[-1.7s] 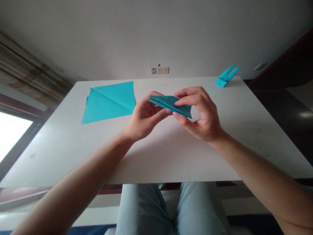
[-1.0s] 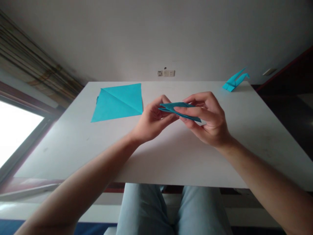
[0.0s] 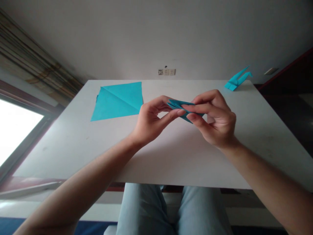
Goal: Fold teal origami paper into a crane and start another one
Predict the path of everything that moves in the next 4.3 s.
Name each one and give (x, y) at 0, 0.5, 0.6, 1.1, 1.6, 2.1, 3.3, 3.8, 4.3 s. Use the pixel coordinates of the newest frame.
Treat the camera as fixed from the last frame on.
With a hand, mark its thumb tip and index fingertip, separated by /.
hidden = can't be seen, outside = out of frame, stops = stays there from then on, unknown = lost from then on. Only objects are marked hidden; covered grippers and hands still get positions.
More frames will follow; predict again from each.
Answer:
teal origami crane: (183, 109) (185, 111) (183, 107) (180, 107) (177, 108) (178, 102) (183, 103) stops
left hand: (193, 116)/(178, 110) (190, 112)/(177, 111) (185, 104)/(173, 107) (189, 103)/(171, 108) (178, 93)/(165, 103) (190, 113)/(180, 111) (187, 113)/(173, 102) (187, 111)/(176, 99) (188, 106)/(178, 112)
right hand: (187, 116)/(180, 109) (185, 116)/(189, 100) (185, 115)/(191, 99) (184, 113)/(188, 111) (179, 118)/(187, 115) (182, 109)/(188, 114) (181, 113)/(187, 97) (181, 114)/(185, 107) (183, 119)/(185, 107)

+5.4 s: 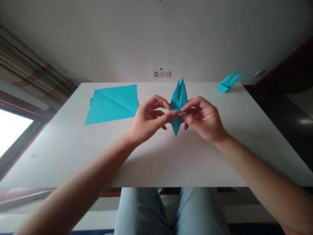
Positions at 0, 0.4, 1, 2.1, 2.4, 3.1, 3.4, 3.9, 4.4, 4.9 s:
left hand: (187, 116)/(167, 112) (175, 111)/(171, 107) (182, 111)/(172, 109) (179, 110)/(172, 111) (178, 109)/(171, 112) (177, 106)/(170, 108) (175, 107)/(169, 106) (184, 110)/(171, 114) (186, 111)/(172, 115) (185, 113)/(170, 110)
right hand: (174, 120)/(182, 112) (179, 118)/(180, 106) (173, 117)/(182, 107) (181, 116)/(185, 115) (183, 113)/(183, 116) (180, 117)/(183, 121) (181, 116)/(182, 120) (180, 116)/(185, 110) (173, 118)/(181, 117) (174, 118)/(180, 116)

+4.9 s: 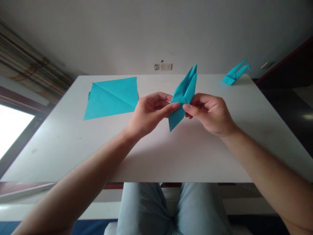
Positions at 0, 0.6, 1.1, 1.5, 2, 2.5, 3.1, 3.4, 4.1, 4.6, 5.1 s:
left hand: (189, 106)/(172, 104) (186, 102)/(175, 110) (189, 106)/(178, 108) (187, 109)/(170, 98) (186, 105)/(173, 106) (181, 101)/(174, 103) (191, 110)/(173, 104) (189, 112)/(173, 93) (188, 103)/(179, 109) (193, 107)/(177, 111) (190, 108)/(173, 114)
right hand: (177, 111)/(182, 110) (176, 122)/(181, 105) (178, 109)/(186, 90) (177, 112)/(182, 101) (182, 112)/(186, 103) (186, 108)/(186, 111) (186, 109)/(187, 104) (180, 111)/(187, 106) (179, 111)/(189, 111) (176, 114)/(182, 111) (174, 114)/(186, 116)

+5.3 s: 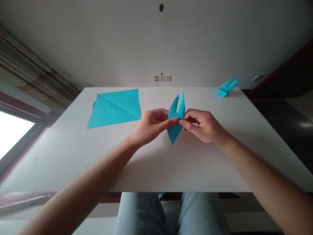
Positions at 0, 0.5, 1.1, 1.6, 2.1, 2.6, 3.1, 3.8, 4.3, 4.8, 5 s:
teal origami crane: (176, 118) (176, 132) (175, 134) (172, 135) (170, 131) (171, 129) (170, 130) (172, 124) (172, 124) (171, 123) (170, 122)
left hand: (187, 122)/(174, 123) (192, 135)/(173, 135) (195, 134)/(175, 133) (193, 133)/(174, 135) (189, 122)/(177, 126) (189, 122)/(176, 122) (184, 122)/(178, 121) (180, 122)/(180, 121) (180, 124)/(181, 123) (182, 124)/(181, 122) (183, 121)/(181, 122)
right hand: (172, 128)/(183, 129) (186, 118)/(186, 110) (182, 126)/(188, 115) (182, 124)/(187, 121) (179, 124)/(184, 121) (180, 125)/(187, 121) (180, 126)/(185, 119) (176, 132)/(184, 124) (177, 134)/(187, 123) (179, 131)/(183, 117) (182, 134)/(183, 118)

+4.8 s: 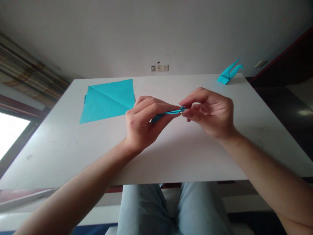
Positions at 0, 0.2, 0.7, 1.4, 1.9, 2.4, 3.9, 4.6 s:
teal origami crane: (168, 113) (166, 112) (169, 121) (170, 112) (168, 116) (168, 119) (169, 119) (172, 116)
left hand: (180, 114)/(179, 112) (180, 110)/(178, 112) (177, 108)/(173, 105) (176, 109)/(176, 108) (180, 112)/(179, 107) (176, 105)/(172, 106) (184, 106)/(177, 106) (181, 102)/(172, 103)
right hand: (177, 121)/(180, 105) (179, 125)/(180, 107) (175, 118)/(181, 107) (174, 122)/(181, 110) (175, 121)/(181, 112) (173, 115)/(177, 111) (173, 111)/(181, 111) (169, 116)/(179, 115)

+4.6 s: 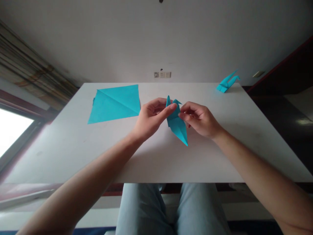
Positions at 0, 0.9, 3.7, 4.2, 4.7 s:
teal origami crane: (175, 119) (191, 96) (212, 92) stops
creased teal paper sheet: (116, 103) (116, 103) (118, 102) (121, 100) (167, 139)
left hand: (184, 107)/(175, 108) (170, 112)/(169, 109) (141, 112)/(139, 103) (140, 111)/(138, 101) (172, 161)/(176, 158)
right hand: (172, 120)/(181, 119) (192, 95)/(199, 98) outside outside outside

